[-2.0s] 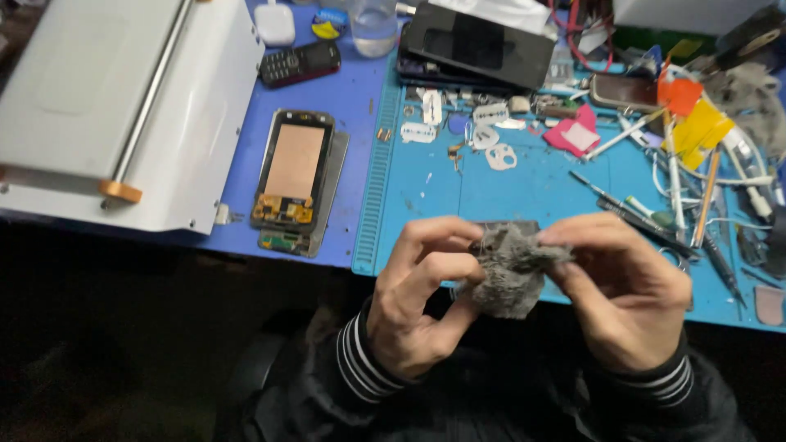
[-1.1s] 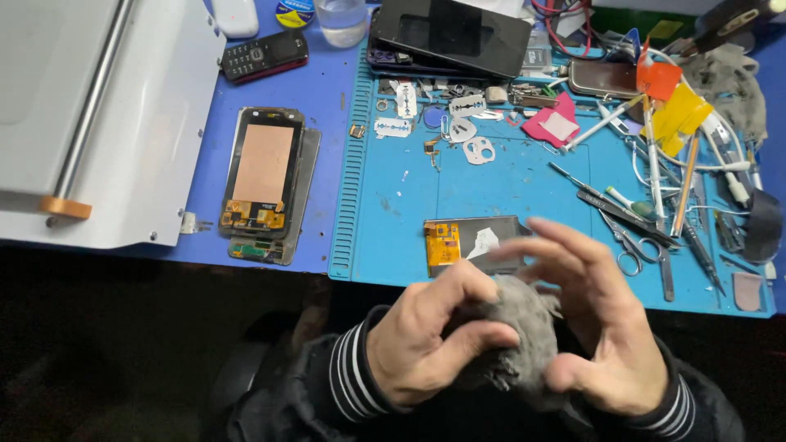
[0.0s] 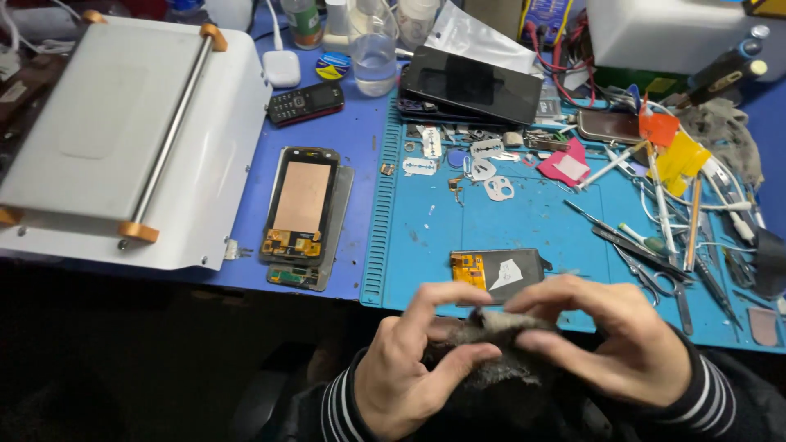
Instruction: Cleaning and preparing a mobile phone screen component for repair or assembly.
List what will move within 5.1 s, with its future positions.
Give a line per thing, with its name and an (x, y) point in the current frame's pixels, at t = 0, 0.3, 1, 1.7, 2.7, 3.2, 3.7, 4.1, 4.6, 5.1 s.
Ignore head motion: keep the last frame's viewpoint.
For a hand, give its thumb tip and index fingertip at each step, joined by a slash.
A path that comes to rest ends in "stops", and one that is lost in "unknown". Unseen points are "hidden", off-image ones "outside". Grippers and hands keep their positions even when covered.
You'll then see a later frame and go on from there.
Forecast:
gray cleaning cloth: (497, 344) (502, 348) (360, 340) (349, 367) (309, 327) (312, 362) (330, 334) (446, 343) (553, 365) (593, 293)
clear plastic spray bottle: (372, 52) (372, 52) (372, 52) hidden (422, 376) (333, 47) (276, 75) hidden hidden hidden
left hand: (484, 347)/(478, 301) (463, 380)/(473, 363) (387, 392)/(370, 364) (380, 363)/(359, 341) (293, 298)/(318, 313) (309, 333)/(328, 336) (325, 311)/(342, 308) (434, 326)/(435, 322) (549, 379)/(547, 369) (528, 307)/(504, 251)
right hand: (528, 348)/(509, 316) (510, 288)/(496, 267) (377, 65)/(403, 20) unknown

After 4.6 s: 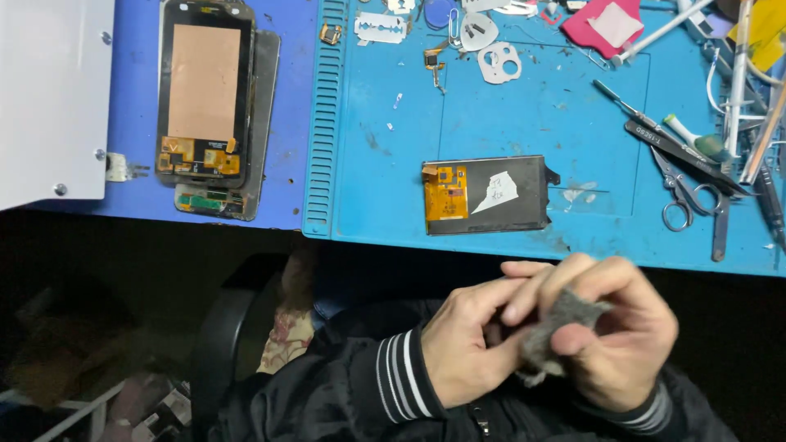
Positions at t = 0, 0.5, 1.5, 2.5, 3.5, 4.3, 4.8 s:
gray cleaning cloth: (559, 329) (624, 217) (573, 150) (572, 182) (576, 192) (671, 192) (572, 186)
left hand: (545, 328)/(543, 309) (531, 231)/(512, 159) (536, 232)/(510, 148) (542, 220)/(533, 151) stops
right hand: (574, 336)/(574, 310) (592, 223)/(589, 193) (579, 166)/(553, 129) (570, 199)/(550, 168) (571, 199)/(552, 171) (653, 202)/(616, 167) (577, 211)/(558, 174)

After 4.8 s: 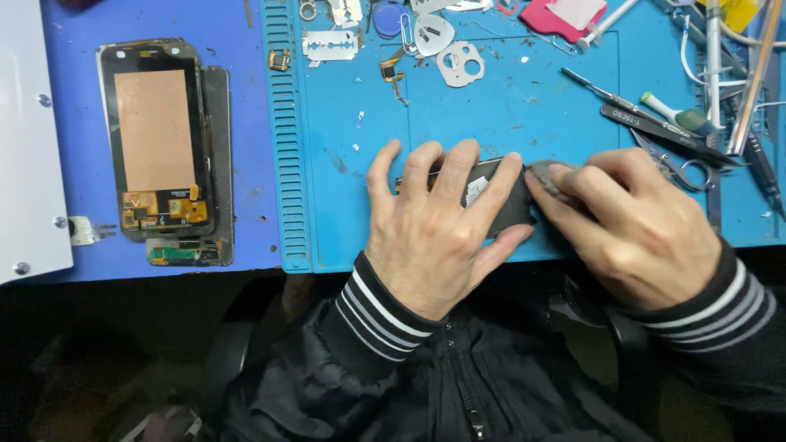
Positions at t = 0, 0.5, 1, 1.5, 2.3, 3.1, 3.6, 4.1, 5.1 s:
gray cleaning cloth: (559, 183) (573, 187) (560, 170) (580, 179) (555, 185) (594, 236) (575, 232) (567, 221) (565, 226)
black phone screen with orange flex circuit and white sticker: (467, 200) (468, 198) (465, 197) (472, 195) (476, 210) (462, 179) (465, 178) (467, 184) (458, 174)
left hand: (532, 225)/(513, 157) (530, 223)/(510, 158) (530, 222)/(508, 156) (534, 224)/(513, 157) (504, 241)/(459, 104) (517, 178)/(504, 148) (507, 168)/(494, 123) (514, 177)/(511, 150) (507, 162)/(507, 128)
right hand: (565, 210)/(543, 171) (580, 207)/(549, 175) (568, 188)/(539, 166) (581, 192)/(552, 174) (535, 193)/(540, 175) (561, 214)/(589, 196) (547, 217)/(555, 206) (538, 194)/(553, 197) (532, 190)/(546, 192)

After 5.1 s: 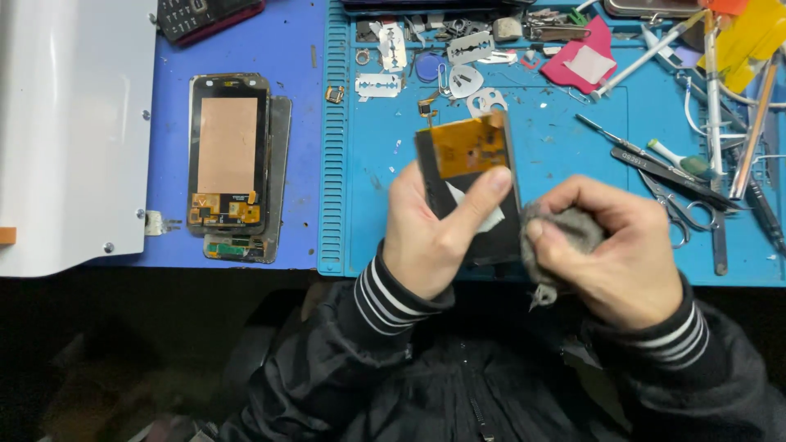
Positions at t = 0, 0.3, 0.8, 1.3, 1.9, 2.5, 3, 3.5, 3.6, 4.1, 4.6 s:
gray cleaning cloth: (561, 246) (567, 232) (579, 242) (578, 228) (569, 240) (556, 261) (556, 237) (586, 277) (582, 258) (567, 227) (569, 219)
black phone screen with orange flex circuit and white sticker: (469, 189) (483, 203) (500, 230) (500, 220) (491, 221) (469, 203) (473, 214) (432, 178) (442, 186) (478, 210) (483, 214)
left hand: (509, 180)/(511, 155) (520, 192)/(525, 163) (540, 221)/(543, 196) (538, 214)/(542, 187) (534, 218)/(540, 190) (516, 196)/(520, 176) (508, 199)/(511, 177) (460, 154)/(463, 149) (469, 162)/(474, 148) (507, 190)/(511, 170) (513, 195)/(516, 172)
right hand: (533, 213)/(545, 216) (542, 204)/(550, 208) (556, 209)/(562, 211) (558, 204)/(564, 208) (547, 210)/(555, 211) (532, 227)/(540, 230) (528, 224)/(534, 227) (551, 262)/(558, 260) (555, 233)/(563, 231) (533, 214)/(545, 217) (537, 207)/(545, 209)

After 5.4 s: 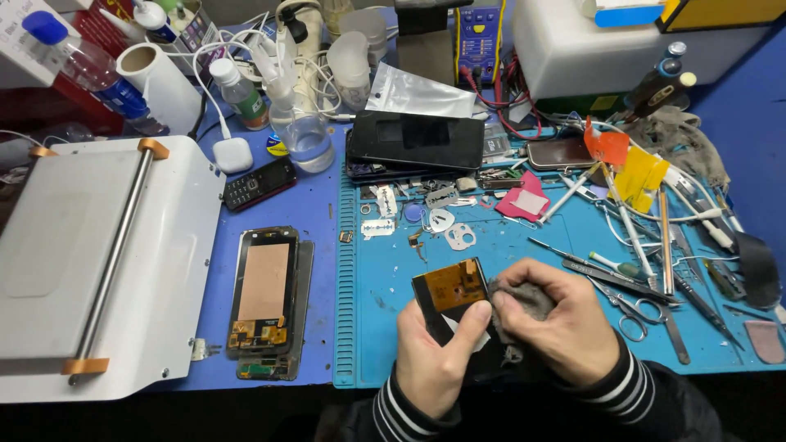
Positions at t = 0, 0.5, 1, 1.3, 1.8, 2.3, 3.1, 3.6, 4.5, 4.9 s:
gray cleaning cloth: (521, 309) (543, 326) (514, 344) (518, 334) (518, 344) (532, 356) (534, 349) (542, 333) (553, 303) (554, 354)
black phone screen with orange flex circuit and white sticker: (459, 314) (416, 301) (432, 307) (443, 312) (442, 314) (456, 337) (462, 328) (475, 342) (499, 360) (475, 335)
left hand: (475, 298)/(478, 293) (441, 287)/(440, 287) (465, 294)/(466, 297) (473, 299)/(474, 300) (475, 303)/(475, 306) (484, 327)/(488, 311) (492, 322)/(495, 304) (502, 335)/(505, 314) (519, 347)/(517, 324) (498, 324)/(497, 308)
right hand: (491, 310)/(494, 308) (515, 317)/(517, 318) (489, 324)/(490, 321) (494, 317)/(497, 315) (497, 323)/(501, 321) (510, 330)/(519, 335) (517, 324)/(526, 328) (521, 311)/(532, 315) (536, 289)/(551, 297) (534, 337)/(545, 337)

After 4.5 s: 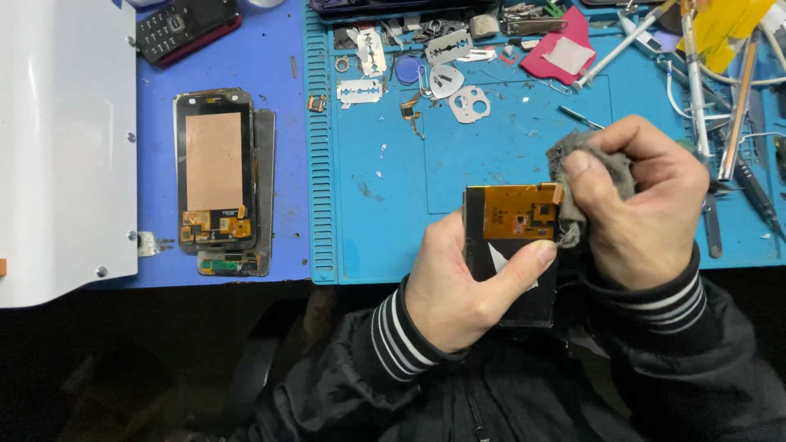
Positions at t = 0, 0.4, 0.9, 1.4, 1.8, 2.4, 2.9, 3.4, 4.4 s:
gray cleaning cloth: (589, 182) (572, 244) (566, 246) (544, 259) (573, 192) (574, 256) (559, 243) (541, 261) (545, 226)
black phone screen with orange flex circuit and white sticker: (511, 254) (485, 222) (485, 224) (455, 204) (494, 239) (475, 212) (474, 222) (444, 204) (452, 207)
left hand: (544, 243)/(544, 211) (521, 211)/(521, 188) (528, 217)/(529, 191) (506, 199)/(508, 182) (525, 223)/(528, 194) (510, 198)/(512, 179) (517, 215)/(519, 187) (495, 197)/(495, 181) (483, 188)/(484, 180)
right hand: (572, 163)/(587, 174) (553, 222)/(565, 223) (549, 214)/(562, 213) (527, 228)/(544, 226) (545, 181)/(561, 184) (548, 237)/(564, 239) (535, 212)/(551, 212) (519, 230)/(537, 233) (512, 214)/(528, 219)

